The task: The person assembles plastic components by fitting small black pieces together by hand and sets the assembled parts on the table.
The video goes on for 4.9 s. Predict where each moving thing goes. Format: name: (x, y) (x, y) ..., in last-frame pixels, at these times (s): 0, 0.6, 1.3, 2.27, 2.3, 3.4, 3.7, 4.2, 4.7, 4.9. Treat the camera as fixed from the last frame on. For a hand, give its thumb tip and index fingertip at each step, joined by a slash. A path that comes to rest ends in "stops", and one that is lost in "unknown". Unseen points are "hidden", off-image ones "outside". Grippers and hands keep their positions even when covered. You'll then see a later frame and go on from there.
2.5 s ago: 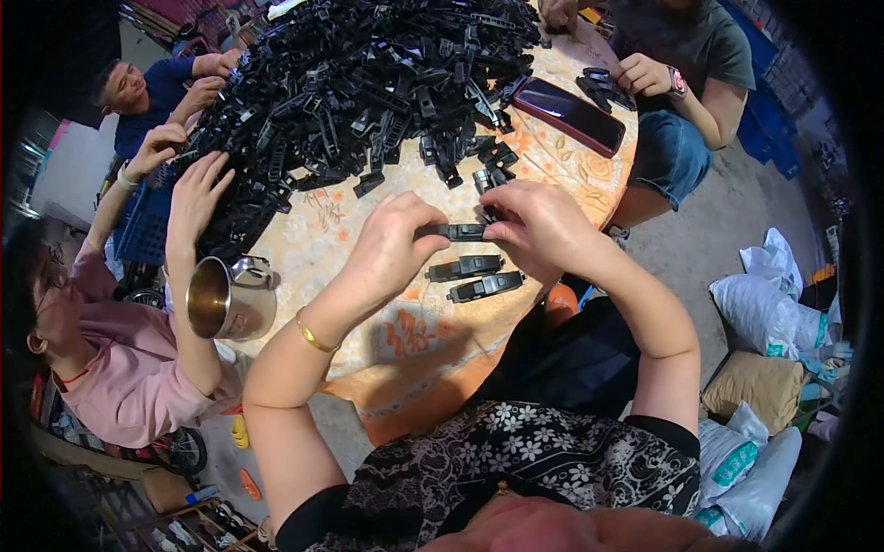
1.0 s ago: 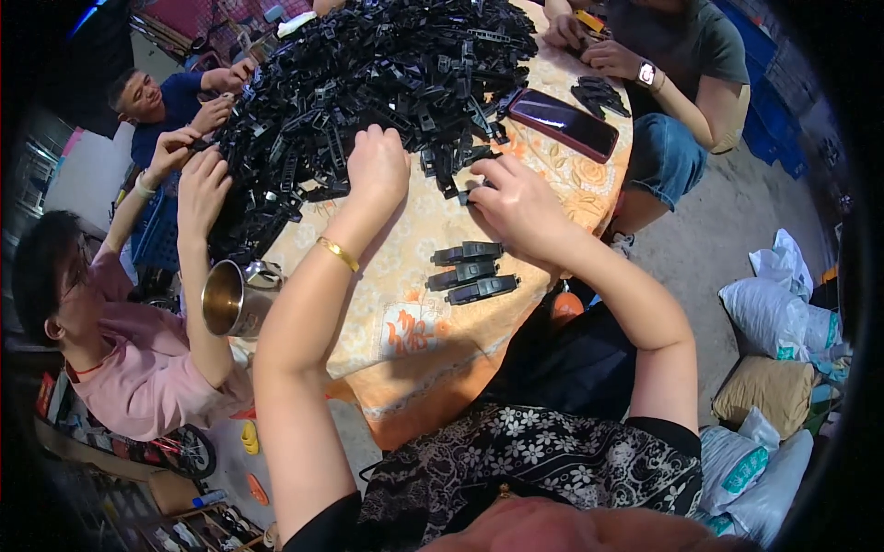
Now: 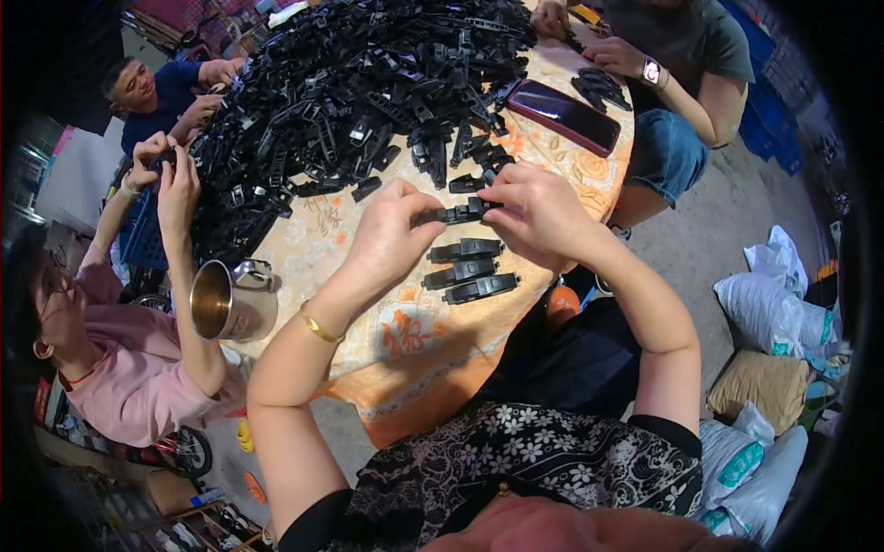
black plastic clip: (456, 214) (456, 244) (477, 276) stops
black plastic clip: hidden hidden (434, 200) (473, 247) stops
black plastic clip: hidden hidden hidden (438, 170) (437, 171) (440, 201) (457, 214) (476, 218) (477, 240) (477, 240)
small black plastic cap: hidden (465, 183) (501, 206) hidden hidden hidden hidden hidden hidden hidden
small black plastic cap: hidden hidden hidden (493, 174) (492, 175) (510, 182) (480, 203) hidden hidden hidden
left hand: (438, 227)/(435, 211) (423, 188)/(408, 177) (415, 207)/(410, 191) (459, 205)/(453, 192) (454, 196)/(446, 181) (422, 209)/(430, 194) (449, 224)/(443, 210) (457, 228)/(448, 214) (429, 194)/(446, 162) (434, 207)/(439, 189)
right hand: (490, 218)/(485, 200) (478, 235)/(476, 220) (508, 214)/(502, 195) (498, 217)/(490, 201) (500, 205)/(494, 186) (516, 200)/(512, 177) (493, 214)/(485, 194) (481, 212)/(475, 193) (476, 205)/(459, 174) (510, 183)/(499, 154)

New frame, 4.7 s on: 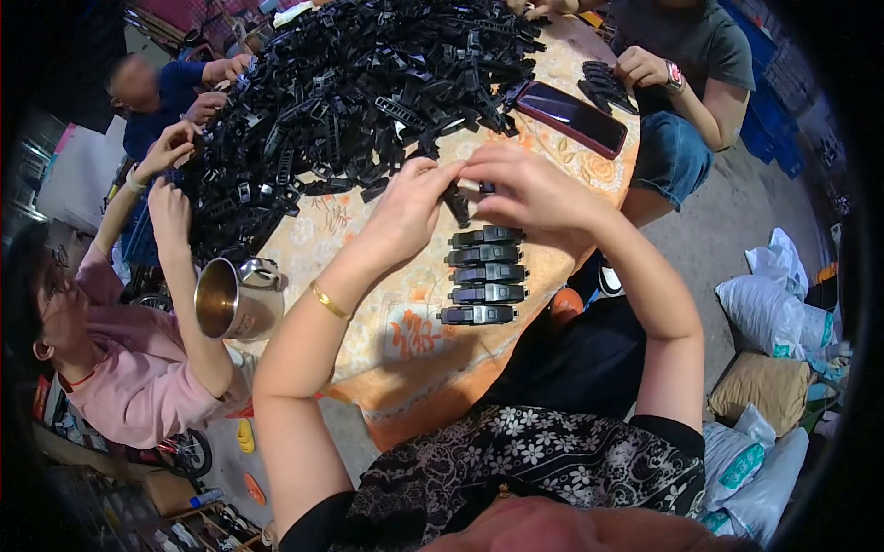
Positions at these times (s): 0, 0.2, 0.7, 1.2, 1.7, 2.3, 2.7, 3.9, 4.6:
black plastic clip: (483, 255) (483, 255) (483, 255) (483, 255) (483, 255) (483, 255) (483, 255) (483, 255) (466, 287)
black plastic clip: (456, 203) (466, 198) (479, 212) (479, 213) (482, 215) (483, 226) (483, 226) (483, 226) (469, 227)
black plastic clip: hidden hidden hidden hidden hidden hidden (431, 197) (458, 196) (468, 210)
small black plastic cap: hidden (498, 151) (518, 180) (494, 200) hidden hidden hidden hidden hidden
left hand: (440, 194)/(457, 162) (445, 207)/(450, 189) (463, 226)/(465, 206) (462, 224)/(460, 205) (466, 227)/(462, 213) (396, 116)/(395, 109) (420, 172)/(432, 173) (448, 211)/(440, 196) (483, 294)/(456, 190)
right hand: (487, 205)/(470, 175) (519, 185)/(509, 155) (530, 187)/(521, 165) (504, 212)/(499, 195) (497, 225)/(493, 206) (496, 193)/(484, 175) (506, 181)/(498, 173) (492, 194)/(483, 175) (496, 306)/(464, 211)

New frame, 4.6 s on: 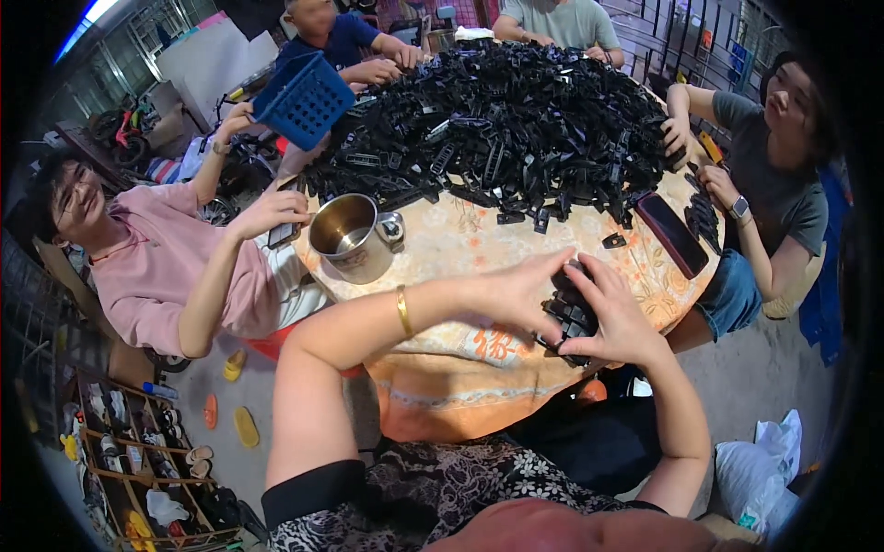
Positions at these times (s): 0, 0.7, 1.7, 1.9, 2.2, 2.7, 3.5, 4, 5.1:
steel mug: (354, 237) (354, 237) (354, 237) (354, 237) (354, 237) (357, 232) (292, 292) (326, 253) (383, 216)
bunch of black plastic parts: hidden (390, 186) (368, 184) (386, 181) (465, 185) (470, 199) (470, 199) (474, 208) (506, 225)
left hand: (555, 338)/(567, 249) (600, 383)/(645, 374) (398, 148)/(359, 160) (424, 145)/(389, 157) (502, 149)/(464, 149) (386, 246)/(328, 173) (307, 321)/(250, 254) (342, 278)/(293, 210) (507, 247)/(486, 213)
right hand: (557, 353)/(568, 267) (596, 405)/(630, 353) (540, 330)/(541, 320) (543, 330)/(544, 321) (540, 326)/(541, 316) (543, 325)/(542, 314) (327, 252)/(311, 221) (428, 207)/(421, 194) (603, 257)/(597, 235)

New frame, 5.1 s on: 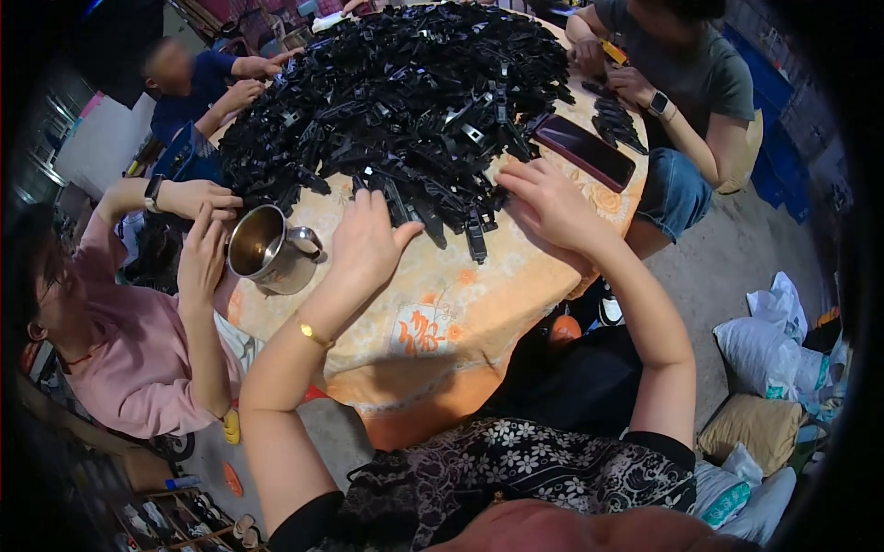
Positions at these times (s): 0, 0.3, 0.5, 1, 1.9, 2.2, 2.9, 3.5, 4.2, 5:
steel mug: (272, 250) (272, 250) (272, 250) (272, 250) (272, 250) (248, 251) (323, 242) stops
black plastic clip: hidden hidden hidden (486, 270) (482, 287) (479, 287) (530, 340) hidden hidden hidden
black plastic clip: hidden hidden hidden hidden hidden hidden hidden (497, 232) (511, 255) (512, 268)
bunch of black plastic parts: (407, 204) (429, 199) (441, 206) (443, 206) hidden hidden hidden hidden hidden hidden
left hand: (413, 228)/(379, 201) (436, 204)/(419, 187) (448, 196)/(440, 179) (485, 286)/(482, 265) (445, 278)/(428, 248) (313, 253)/(312, 239) (419, 267)/(428, 234) (492, 256)/(494, 220) (490, 273)/(490, 254) (488, 259)/(485, 240)
right hand: (519, 202)/(505, 182) (514, 200)/(510, 183) (524, 192)/(522, 175) (538, 268)/(533, 245) (505, 292)/(500, 271) (501, 294)/(498, 272) (540, 327)/(535, 309) (516, 230)/(510, 220) (548, 255)/(542, 230) (529, 287)/(520, 255)

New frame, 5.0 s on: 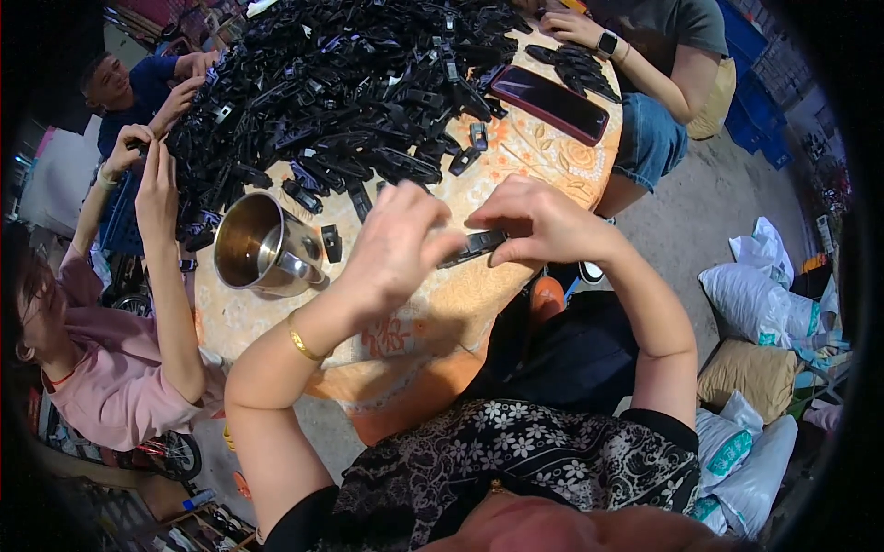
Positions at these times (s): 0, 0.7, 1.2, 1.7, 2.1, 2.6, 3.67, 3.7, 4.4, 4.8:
black plastic clip: (472, 247) (488, 270) (488, 270) (488, 270) hidden hidden hidden hidden hidden hidden
black plastic clip: hidden (463, 237) (461, 226) (460, 226) (481, 266) (489, 283) stops
left hand: (447, 236)/(441, 215) (457, 262)/(456, 232) (447, 242)/(438, 229) (458, 239)/(444, 230) (424, 242)/(397, 220) (384, 240)/(380, 194) (434, 237)/(423, 225) stops
right hand: (497, 260)/(483, 226) (485, 194)/(471, 166) (492, 225)/(482, 200) (480, 238)/(471, 212) (505, 269)/(487, 245) (476, 146)/(476, 123) (485, 227)/(476, 203) (485, 228)/(476, 204) (476, 227)/(464, 206) (492, 213)/(481, 191)

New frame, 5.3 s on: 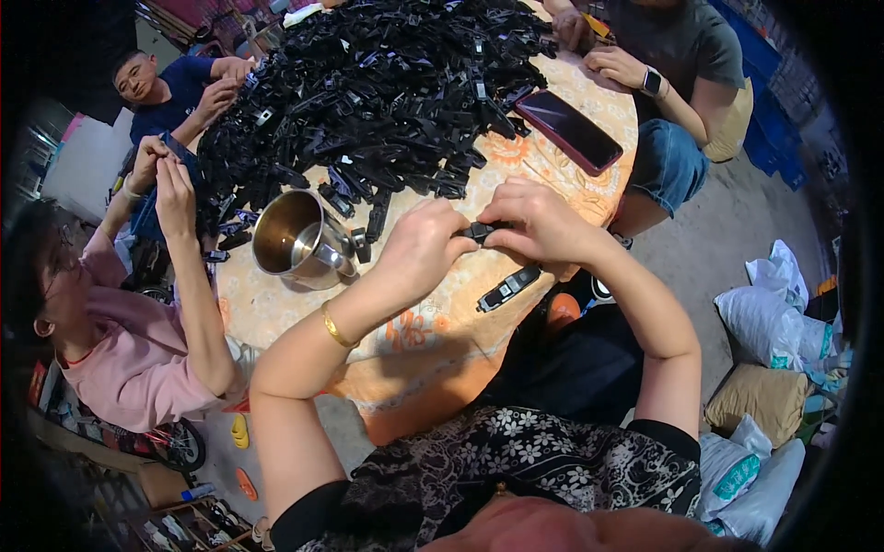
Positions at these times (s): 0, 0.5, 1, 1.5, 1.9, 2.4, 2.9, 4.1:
black plastic clip: (508, 288) (505, 285) (530, 339) hidden hidden hidden hidden hidden
black plastic clip: (478, 233) (489, 274) (521, 321) hidden hidden hidden hidden hidden
black plastic clip: hidden hidden hidden (481, 246) (471, 256) (480, 264) (478, 262) (484, 275)
black plastic clip: hidden hidden (450, 193) (451, 192) (451, 192) (451, 192) (451, 192) (496, 245)
left hand: (473, 247)/(460, 232) (393, 229)/(400, 190) (438, 238)/(462, 191) (466, 258)/(480, 216) (463, 257)/(478, 237) (465, 274)/(458, 255) (469, 278)/(457, 260) (470, 256)/(474, 248)
right hand: (492, 247)/(488, 225) (516, 305)/(480, 263) (526, 298)/(512, 276) (506, 184)/(491, 163) (521, 221)/(514, 212) (522, 269)/(513, 244) (491, 276)/(485, 253) (503, 151)/(503, 134)

